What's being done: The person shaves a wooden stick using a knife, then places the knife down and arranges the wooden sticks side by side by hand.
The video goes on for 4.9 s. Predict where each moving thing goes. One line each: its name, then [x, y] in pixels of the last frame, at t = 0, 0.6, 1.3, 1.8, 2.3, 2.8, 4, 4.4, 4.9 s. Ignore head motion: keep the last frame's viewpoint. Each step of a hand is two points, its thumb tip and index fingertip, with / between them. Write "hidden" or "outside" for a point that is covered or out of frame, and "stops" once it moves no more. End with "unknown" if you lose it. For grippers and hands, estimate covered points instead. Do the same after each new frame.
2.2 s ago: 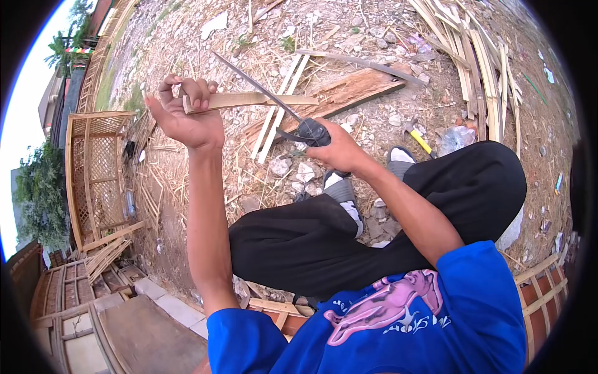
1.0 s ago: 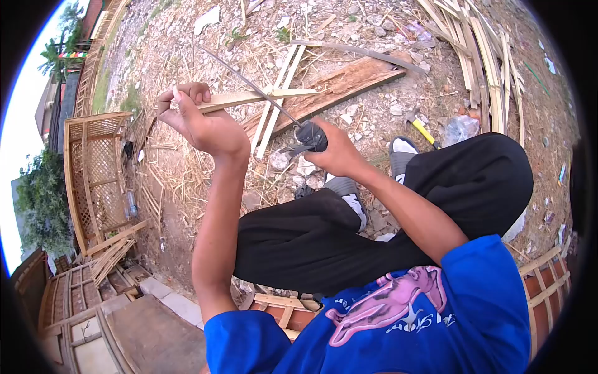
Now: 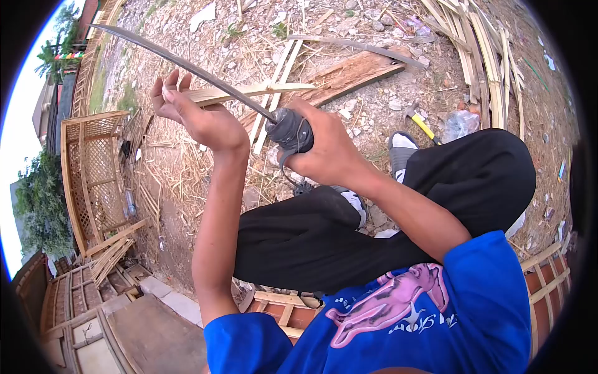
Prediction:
long knife with black handle: [224, 88] [277, 91] [276, 93] [274, 98] [256, 78] [285, 103] [276, 96] [309, 100] [342, 111]
left hand: [168, 95]/[162, 78] [176, 91]/[169, 72] [177, 93]/[167, 73] [173, 94]/[160, 79] [169, 88]/[163, 74] [172, 91]/[165, 73] [174, 91]/[165, 74] [173, 84]/[171, 61] [168, 95]/[182, 70]
right hand: [283, 154]/[287, 129] [302, 150]/[305, 139] [307, 146]/[307, 138] [316, 145]/[317, 131] [292, 138]/[298, 120] [308, 142]/[311, 135] [319, 140]/[319, 124] [329, 138]/[333, 127] [359, 144]/[362, 135]

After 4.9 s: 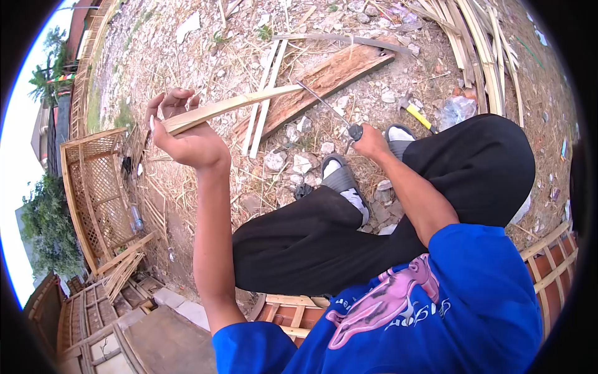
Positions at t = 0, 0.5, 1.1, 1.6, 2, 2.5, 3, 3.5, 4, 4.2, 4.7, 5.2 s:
flat bamboo stick: [232, 103] [229, 100] [237, 99] [240, 97] [231, 99] [230, 100] [230, 93] [230, 98] [234, 93] [237, 83] [245, 81] [244, 74]
long knife with black handle: [334, 109] [294, 103] [247, 98] [244, 98] [244, 97] [243, 100] [234, 96] [233, 95] [261, 91] [265, 81] [280, 82] [236, 80]
left hand: [149, 122]/[160, 94] [141, 122]/[160, 109] [158, 124]/[183, 106] [164, 122]/[162, 100] [156, 117]/[142, 100] [155, 120]/[160, 112] [156, 106]/[184, 114] [164, 113]/[188, 116] [160, 113]/[189, 117] [164, 103]/[198, 109] [181, 98]/[209, 106] [168, 89]/[199, 96]
right hand: [354, 142]/[357, 132] [313, 145]/[315, 132] [287, 140]/[291, 125] [287, 142]/[290, 126] [290, 135]/[289, 123] [290, 138]/[292, 127] [282, 140]/[283, 122] [282, 143]/[282, 125] [297, 135]/[300, 121] [295, 128]/[298, 115] [310, 121]/[314, 109] [286, 124]/[288, 107]

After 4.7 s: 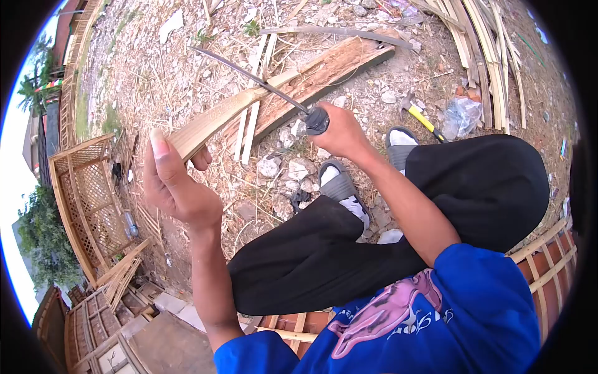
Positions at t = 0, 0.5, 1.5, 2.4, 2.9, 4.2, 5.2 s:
flat bamboo stick: [231, 107] [230, 96] [211, 116] [212, 111] [214, 113] [228, 114] [232, 116]
long knife with black handle: [273, 90] [220, 97] [281, 104] [305, 105] [317, 110] [286, 101] [267, 101]
left hand: [149, 141]/[188, 142] [133, 129]/[174, 131] [96, 171]/[139, 123] [100, 141]/[140, 102] [97, 150]/[130, 118] [123, 160]/[153, 133] [137, 174]/[172, 148]
right hand: [309, 134]/[312, 120] [284, 148]/[285, 127] [308, 147]/[309, 131] [324, 146]/[329, 135] [343, 149]/[348, 139] [315, 146]/[315, 131] [299, 144]/[299, 128]

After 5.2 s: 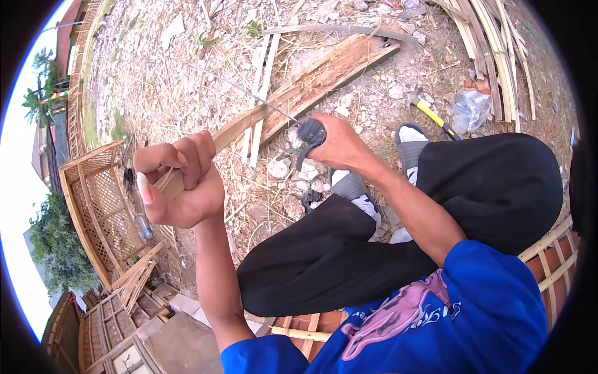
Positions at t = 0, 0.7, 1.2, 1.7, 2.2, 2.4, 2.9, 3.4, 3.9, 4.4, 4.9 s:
flat bamboo stick: [231, 131] [231, 134] [224, 138] [220, 134] [221, 132] [218, 133] [212, 133] [211, 133] [206, 135] [210, 135] [202, 131]
long knife with black handle: [271, 106] [247, 116] [263, 110] [269, 110] [279, 111] [260, 112] [249, 115] [273, 111] [314, 114] [334, 117] [255, 108]
left hand: [141, 196]/[174, 167] [135, 192]/[168, 168] [130, 190]/[161, 165] [121, 182]/[155, 159] [122, 178]/[155, 158] [122, 174]/[153, 159] [114, 173]/[143, 154] [114, 170]/[144, 153] [113, 172]/[140, 154] [115, 173]/[142, 158] [108, 184]/[123, 155]
right hand: [306, 147]/[305, 131] [296, 160]/[299, 144] [303, 149]/[305, 138] [308, 148]/[309, 130] [312, 151]/[314, 135] [304, 152]/[307, 136] [300, 153]/[301, 136] [320, 150]/[321, 136] [341, 154]/[343, 141] [354, 158]/[357, 154] [291, 161]/[294, 142]

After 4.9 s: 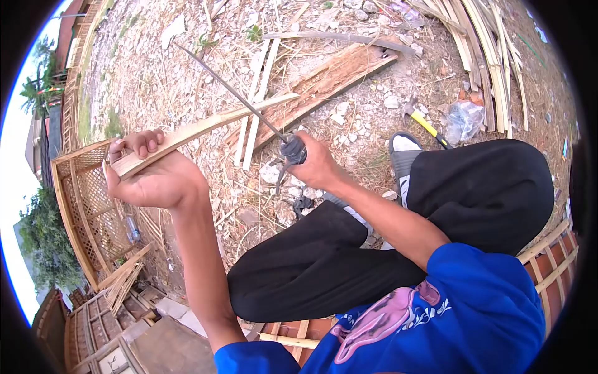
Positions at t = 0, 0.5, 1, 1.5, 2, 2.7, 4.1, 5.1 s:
flat bamboo stick: [203, 127] [209, 129] [212, 135] [216, 135] [217, 134] [216, 127] [214, 125] [210, 127]
long knife with black handle: [254, 110] [211, 128] [213, 123] [237, 114] [246, 113] [218, 121] [245, 121] [327, 127]
left hand: [103, 174]/[121, 145] [111, 179]/[126, 150] [123, 181]/[127, 157] [122, 182]/[123, 158] [128, 188]/[126, 162] [119, 174]/[118, 144] [111, 169]/[114, 131] [109, 175]/[115, 143]
right hand: [287, 164]/[291, 146] [262, 180]/[263, 158] [270, 173]/[271, 153] [282, 160]/[285, 144] [290, 161]/[294, 145] [279, 164]/[281, 146] [298, 162]/[301, 143] [345, 166]/[349, 158]

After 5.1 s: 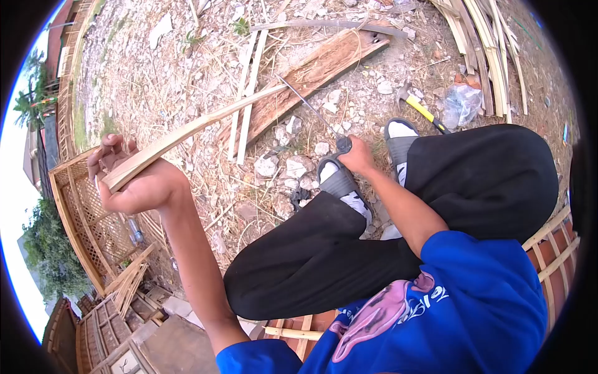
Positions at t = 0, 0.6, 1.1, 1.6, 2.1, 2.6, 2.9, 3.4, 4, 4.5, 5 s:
flat bamboo stick: [192, 127] [198, 123] [202, 123] [198, 123] [196, 115] [205, 132] [203, 124] [208, 123] [199, 121] [195, 121] [192, 123]
long knife with black handle: [320, 116] [213, 115] [202, 117] [207, 110] [239, 96] [199, 115] [220, 109] [211, 109] [248, 101] [267, 105] [282, 105]
left hand: [97, 186]/[100, 153] [102, 181]/[110, 145] [103, 179]/[117, 143] [102, 169]/[117, 142] [94, 160]/[117, 135] [116, 181]/[134, 142] [109, 175]/[128, 141] [108, 174]/[128, 137] [103, 167]/[126, 130] [103, 164]/[123, 134] [103, 171]/[117, 145]
right hand: [340, 155]/[344, 147] [265, 165]/[266, 143] [255, 169]/[257, 145] [264, 163]/[265, 141] [275, 145]/[278, 128] [261, 165]/[263, 143] [272, 155]/[275, 136] [271, 156]/[276, 137] [289, 144]/[290, 127] [307, 147]/[309, 130] [316, 147]/[319, 132]

